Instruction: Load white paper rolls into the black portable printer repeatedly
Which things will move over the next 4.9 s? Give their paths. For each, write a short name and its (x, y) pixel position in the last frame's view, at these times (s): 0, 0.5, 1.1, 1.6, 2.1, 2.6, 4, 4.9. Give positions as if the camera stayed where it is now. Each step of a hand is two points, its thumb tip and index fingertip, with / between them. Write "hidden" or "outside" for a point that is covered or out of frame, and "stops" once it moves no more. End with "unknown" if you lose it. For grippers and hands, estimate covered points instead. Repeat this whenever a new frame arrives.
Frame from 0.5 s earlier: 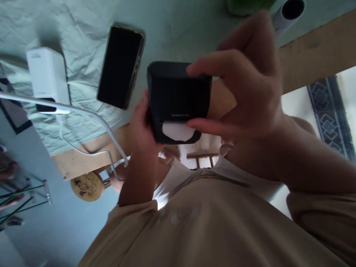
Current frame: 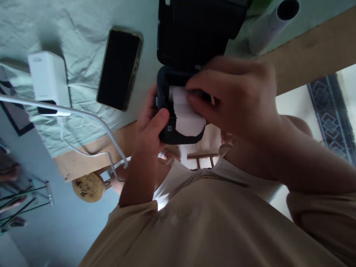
black portable printer: (184, 96) (179, 93) (173, 90) (174, 90) (174, 90) (174, 98) (175, 96) (176, 103)
thick white paper roll with narrow core: (186, 104) (218, 60) (214, 66) stops
thin white paper roll with wide core: (273, 27) (273, 27) (273, 27) (280, 18) (273, 18) (192, 77) (182, 116) (183, 129)
right hand: (193, 92)/(193, 90) (224, 85)/(206, 45) (221, 75)/(224, 25) (272, 32)/outside (265, 45)/(265, 8) (190, 81)/(175, 61) (205, 87)/(194, 62) (185, 115)/(178, 67)

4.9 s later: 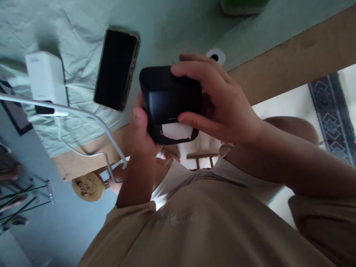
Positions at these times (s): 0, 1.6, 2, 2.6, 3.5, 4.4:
black portable printer: (171, 104) (178, 107) (178, 107) (174, 101) (172, 90) (173, 90)
thin white paper roll with wide core: (177, 131) (181, 138) (181, 135) (179, 129) (176, 97) hidden
left hand: (138, 107)/(161, 92) (162, 109)/(167, 96) (155, 109)/(169, 89) (139, 92)/(160, 88) (154, 101)/(160, 82) (155, 106)/(156, 85)

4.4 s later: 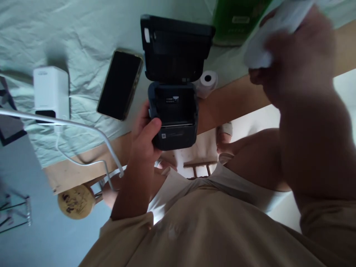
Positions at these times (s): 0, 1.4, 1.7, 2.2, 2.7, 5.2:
black portable printer: (174, 104) (171, 105) (173, 109) (173, 103) (175, 112) (175, 106)
thick white paper roll with narrow core: (206, 83) (213, 72) (179, 97) (177, 116) (180, 131) (176, 111)
left hand: (158, 117)/(159, 99) (153, 114)/(158, 101) (157, 115)/(161, 103) (172, 126)/(161, 105) (174, 131)/(161, 105) (152, 119)/(169, 108)

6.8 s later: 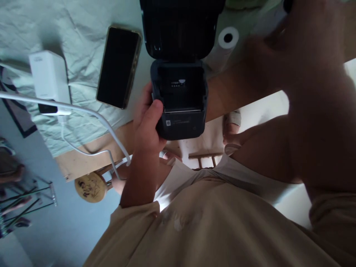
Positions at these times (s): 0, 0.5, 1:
thin white paper roll with wide core: (273, 19) (312, 13) (188, 82)
right hand: (261, 44)/(279, 2) outside (193, 93)/(188, 61)

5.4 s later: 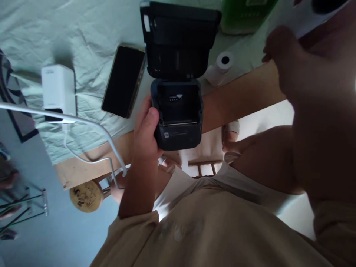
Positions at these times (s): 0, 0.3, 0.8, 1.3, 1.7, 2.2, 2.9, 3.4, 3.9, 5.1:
black portable printer: (177, 102) (177, 102) (176, 103) (176, 111) (173, 99) (175, 102) (175, 112) (171, 109) (176, 101) (176, 106)
thick white paper roll with narrow core: (220, 67) (220, 67) (216, 60) (187, 102) (173, 112) (178, 114) (178, 135) (177, 134) (180, 108) (214, 78)
left hand: (147, 107)/(162, 87) (146, 106)/(164, 88) (148, 107)/(161, 88) (148, 107)/(159, 97) (148, 109)/(161, 93) (173, 126)/(158, 94) (144, 105)/(159, 96) (138, 97)/(154, 88) (153, 107)/(169, 92) (154, 107)/(163, 90)

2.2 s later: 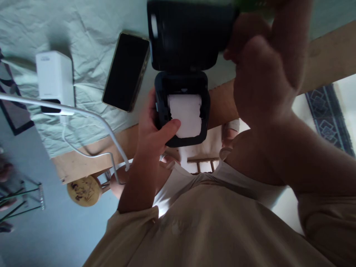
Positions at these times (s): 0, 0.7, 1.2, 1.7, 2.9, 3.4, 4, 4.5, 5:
black portable printer: (182, 95) (182, 106) (178, 103) (184, 95) (183, 99) (183, 98) (179, 104) (182, 98) (186, 102)
thick white paper roll with narrow core: (185, 108) (184, 130) (182, 129) (187, 102) (224, 71) stops
thin white paper roll with wide core: (284, 28) (284, 28) (284, 28) (284, 28) (284, 28) (275, 32) (190, 99) (179, 116) (190, 125)
left hand: (179, 120)/(165, 86) (150, 98)/(164, 89) (144, 89)/(159, 80) (161, 99)/(176, 84) (161, 99)/(171, 83) (161, 99)/(172, 85) (163, 102)/(173, 88) (174, 117)/(169, 87) (180, 126)/(164, 88)
right hand: (256, 42)/outside (189, 110)/(182, 69) (195, 122)/(190, 73) (196, 88)/(195, 84) (227, 79)/(236, 35) (268, 55)/(275, 5) (201, 107)/(188, 61) (192, 132)/(190, 121) (237, 67)/(231, 17)

